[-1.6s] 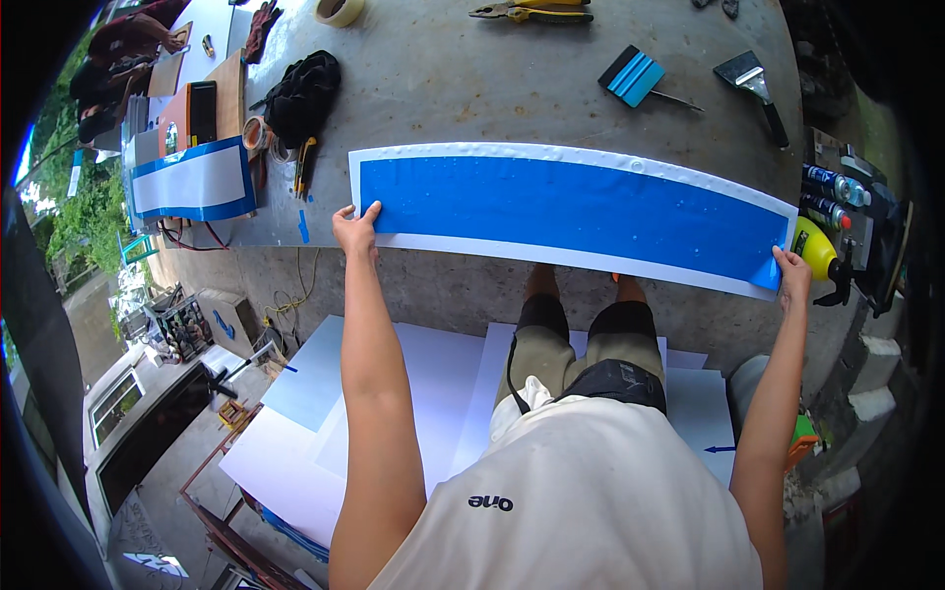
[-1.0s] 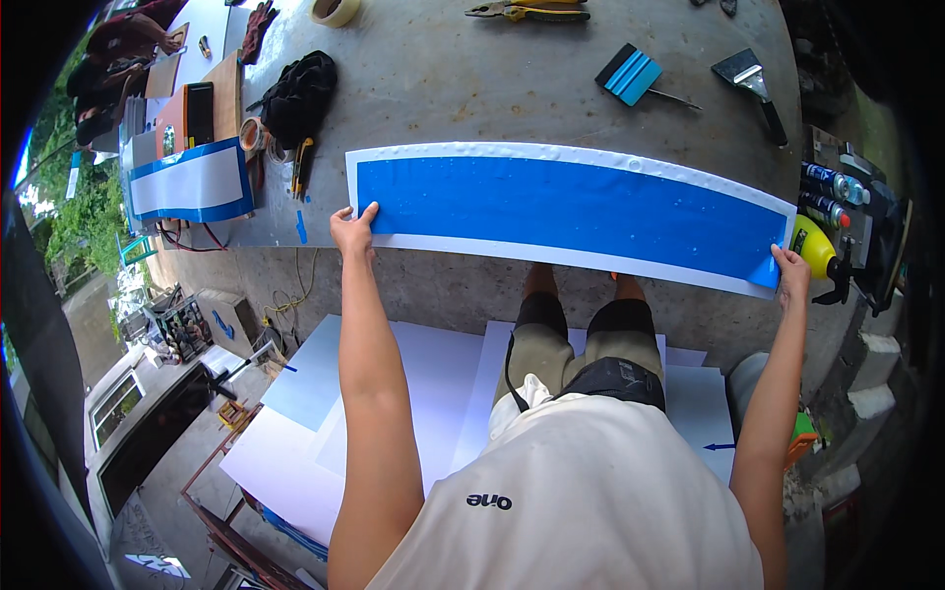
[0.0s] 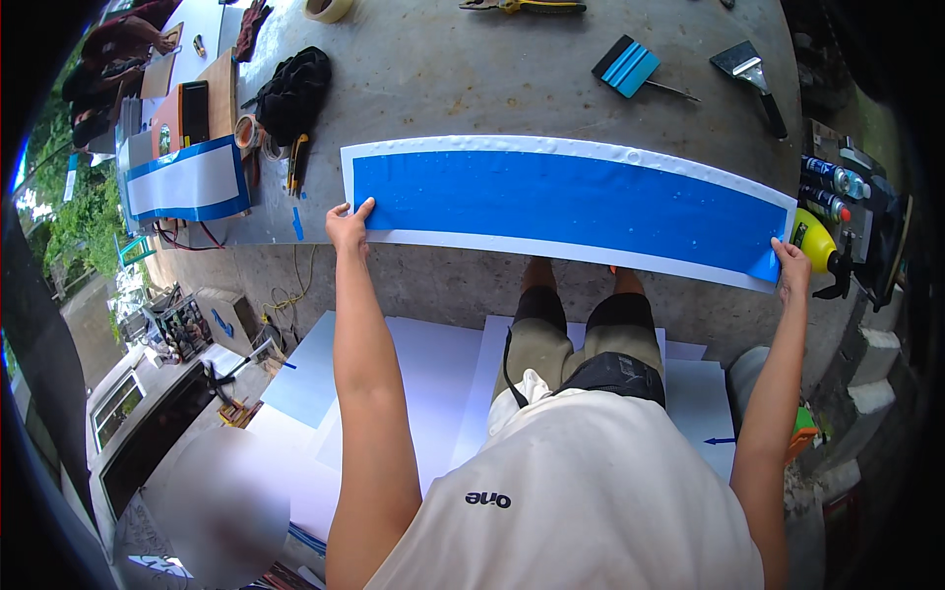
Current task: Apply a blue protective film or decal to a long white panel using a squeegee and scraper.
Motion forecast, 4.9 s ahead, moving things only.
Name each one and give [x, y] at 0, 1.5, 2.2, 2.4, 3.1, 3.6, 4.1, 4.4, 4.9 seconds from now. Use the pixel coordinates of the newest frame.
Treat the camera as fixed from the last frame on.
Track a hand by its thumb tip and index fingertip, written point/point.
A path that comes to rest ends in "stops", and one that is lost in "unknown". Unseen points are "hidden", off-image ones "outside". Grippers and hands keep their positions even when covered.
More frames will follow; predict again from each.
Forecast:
left hand: [374, 201]/[347, 205] [351, 199]/[333, 200] [354, 199]/[334, 201] [353, 199]/[334, 202] [345, 242]/[331, 243] [409, 244]/[394, 223] [430, 283]/[415, 269] [504, 299]/[490, 281] [602, 260]/[603, 227]
right hand: [773, 239]/[775, 243] [760, 239]/[767, 246] [774, 254]/[782, 257] [780, 260]/[787, 263] [793, 272]/[798, 272] [777, 229]/[784, 226] [780, 279]/[784, 278] [784, 309]/[785, 308] [778, 298]/[778, 297]

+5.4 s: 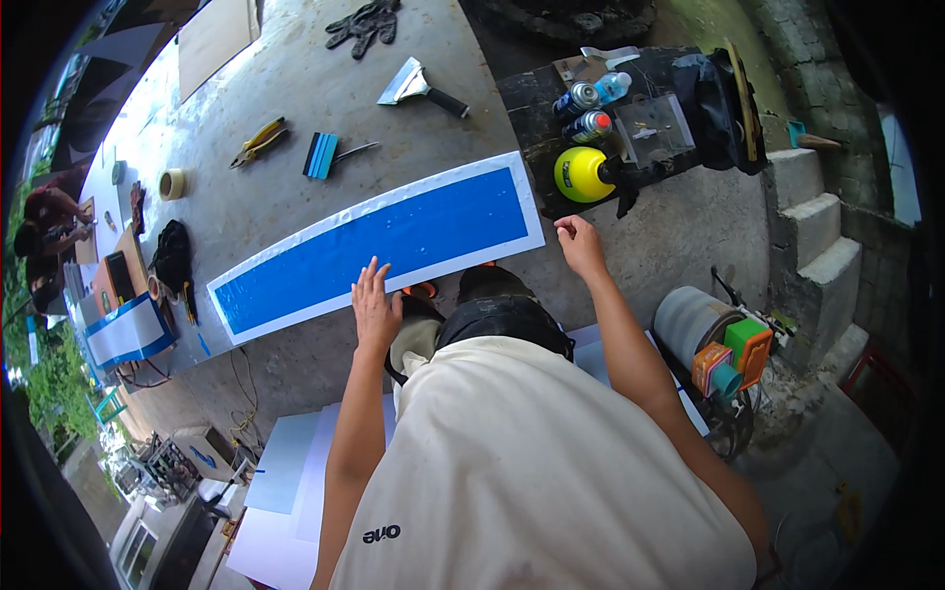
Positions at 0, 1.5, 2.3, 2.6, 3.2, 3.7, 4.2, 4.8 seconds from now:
metal scraper with dark rubber blade and black handle: [418, 86] [416, 86] [365, 147] [308, 258] [316, 248] [318, 258] [374, 240] [338, 276]
left hand: [395, 295]/[386, 266] [293, 347]/[279, 335] [316, 327]/[304, 313] [314, 342]/[302, 329] [327, 359]/[316, 348] [364, 356]/[352, 345] [401, 379]/[394, 374] [400, 385]/[395, 381]
right hand: [562, 229]/[561, 225] [433, 106]/[439, 92] [399, 153]/[396, 131] [343, 258]/[327, 238] [341, 246]/[327, 232] [333, 250]/[327, 242] [393, 232]/[382, 222] [361, 269]/[343, 257]

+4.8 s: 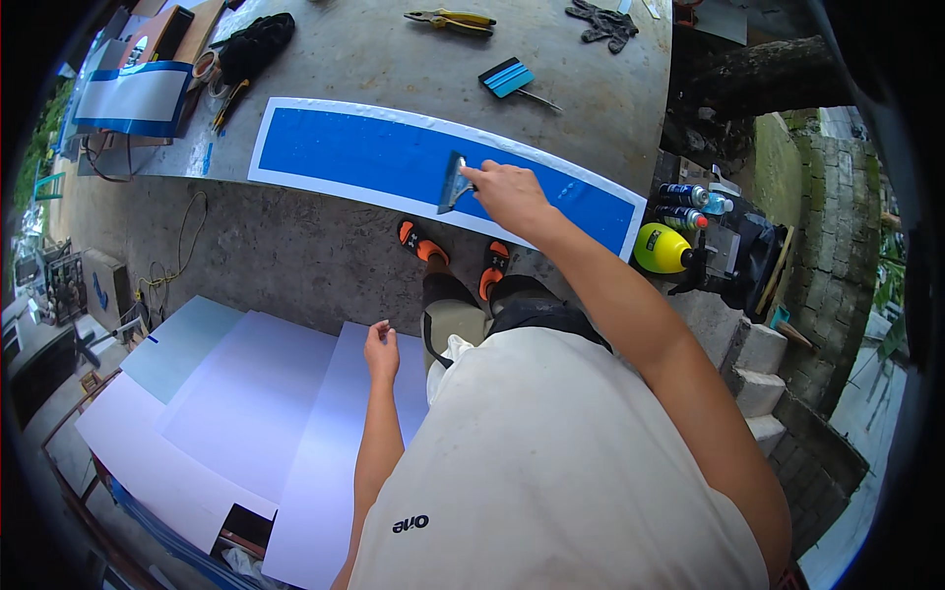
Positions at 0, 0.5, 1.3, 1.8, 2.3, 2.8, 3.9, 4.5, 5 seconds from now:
metal scraper with dark rubber blade and black handle: [462, 183] [522, 205] [487, 167] [604, 222] [504, 201] [629, 241] [589, 197] [667, 241] [583, 227]
left hand: [391, 330]/[386, 322] [380, 334]/[376, 328] [385, 353]/[380, 347] [391, 321]/[386, 314] [391, 356]/[385, 350] [395, 325]/[390, 318] [398, 327]/[393, 321] [397, 351]/[391, 346] [388, 343]/[383, 337]
right hand: [483, 193]/[471, 170] [538, 212]/[528, 195] [499, 170]/[495, 164] [613, 230]/[606, 209] [519, 206]/[507, 189] [642, 250]/[634, 232] [606, 212]/[598, 191] [670, 248]/[664, 230] [601, 234]/[588, 217]

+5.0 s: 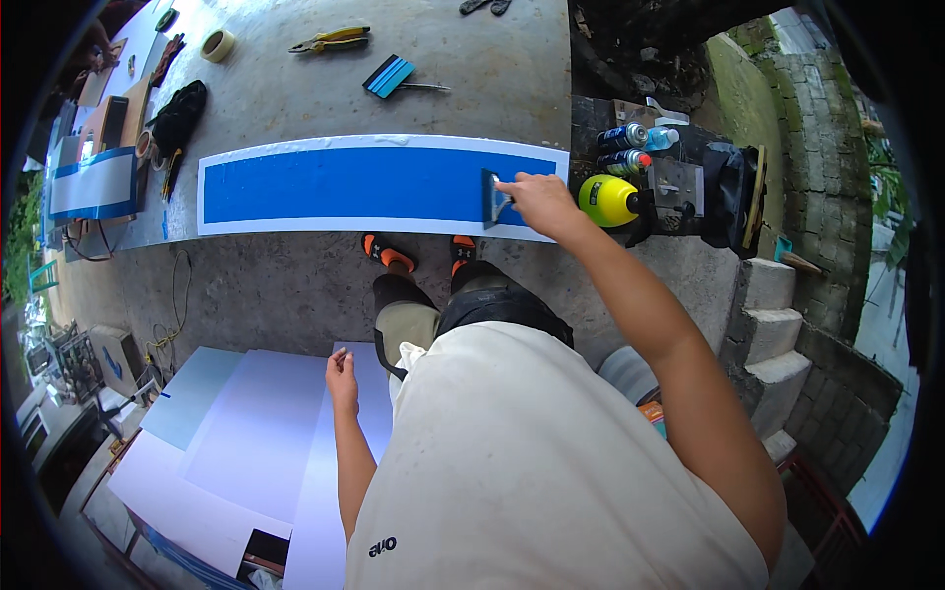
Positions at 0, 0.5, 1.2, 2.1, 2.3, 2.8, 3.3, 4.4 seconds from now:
metal scraper with dark rubber blade and black handle: [499, 199] [521, 189] [376, 168] [327, 165] [332, 170] [312, 173] [242, 184] [238, 199]
left hand: [350, 355]/[346, 351] [351, 347]/[346, 342] [284, 363]/[284, 360] [317, 190]/[302, 158] [326, 179]/[321, 149] [308, 183]/[307, 162] [238, 193]/[233, 177] [233, 209]/[226, 195]
right hand: [520, 201]/[503, 188] [543, 204]/[529, 177] [395, 183]/[383, 159] [364, 237]/[363, 205] [447, 265]/[448, 253] [401, 351]/[404, 343] [405, 344]/[407, 339] [408, 345]/[409, 340]

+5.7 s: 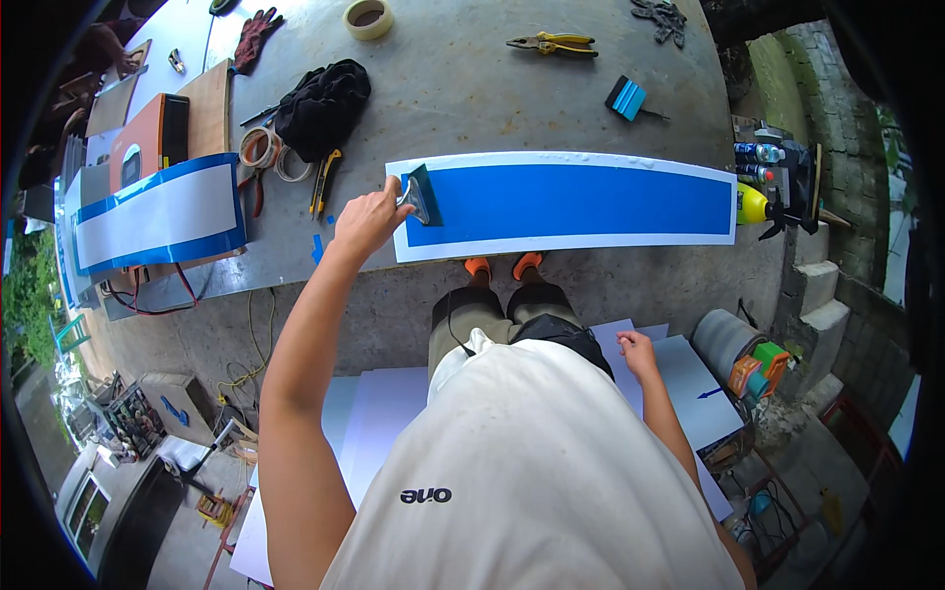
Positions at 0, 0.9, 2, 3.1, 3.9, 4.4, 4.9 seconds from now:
metal scraper with dark rubber blade and black handle: [412, 196] [407, 199] [414, 185] [517, 214] [442, 188] [405, 185] [400, 241]
left hand: [413, 206]/[393, 192] [407, 209]/[387, 193] [414, 192]/[389, 190] [516, 226]/[494, 212] [443, 198]/[421, 183] [407, 193]/[383, 185] [403, 255]/[380, 257]
right hand: [622, 339]/[618, 335] [623, 336]/[618, 332] [628, 326]/[622, 323] [650, 306]/[644, 304] [627, 323]/[620, 321] [630, 330]/[624, 329] [635, 313]/[629, 312]

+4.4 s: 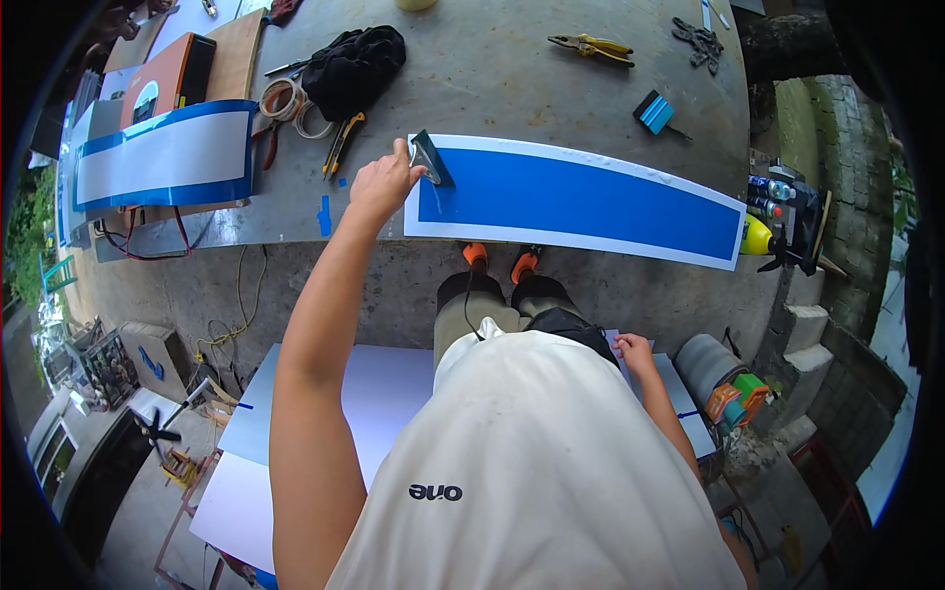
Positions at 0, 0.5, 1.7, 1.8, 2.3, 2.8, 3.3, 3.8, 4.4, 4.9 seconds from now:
metal scraper with dark rubber blade and black handle: [424, 161] [409, 216] [476, 212] [463, 211] [514, 198] [556, 182] [417, 175] [453, 196] [424, 187] [581, 208]
left hand: [424, 169]/[401, 157] [410, 231]/[386, 230] [482, 224]/[462, 206] [463, 224]/[442, 208] [512, 210]/[490, 190] [559, 192]/[544, 170] [414, 184]/[395, 163] [452, 209]/[434, 187] [415, 210]/[393, 196] [532, 258]/[515, 236]
right hand: [620, 340]/[614, 338] [627, 324]/[621, 322] [607, 348]/[601, 345] [606, 346]/[599, 344] [602, 342]/[596, 339] [600, 365]/[593, 363] [602, 341]/[595, 340] [598, 344]/[592, 342] [606, 288]/[599, 278] [580, 224]/[570, 227]

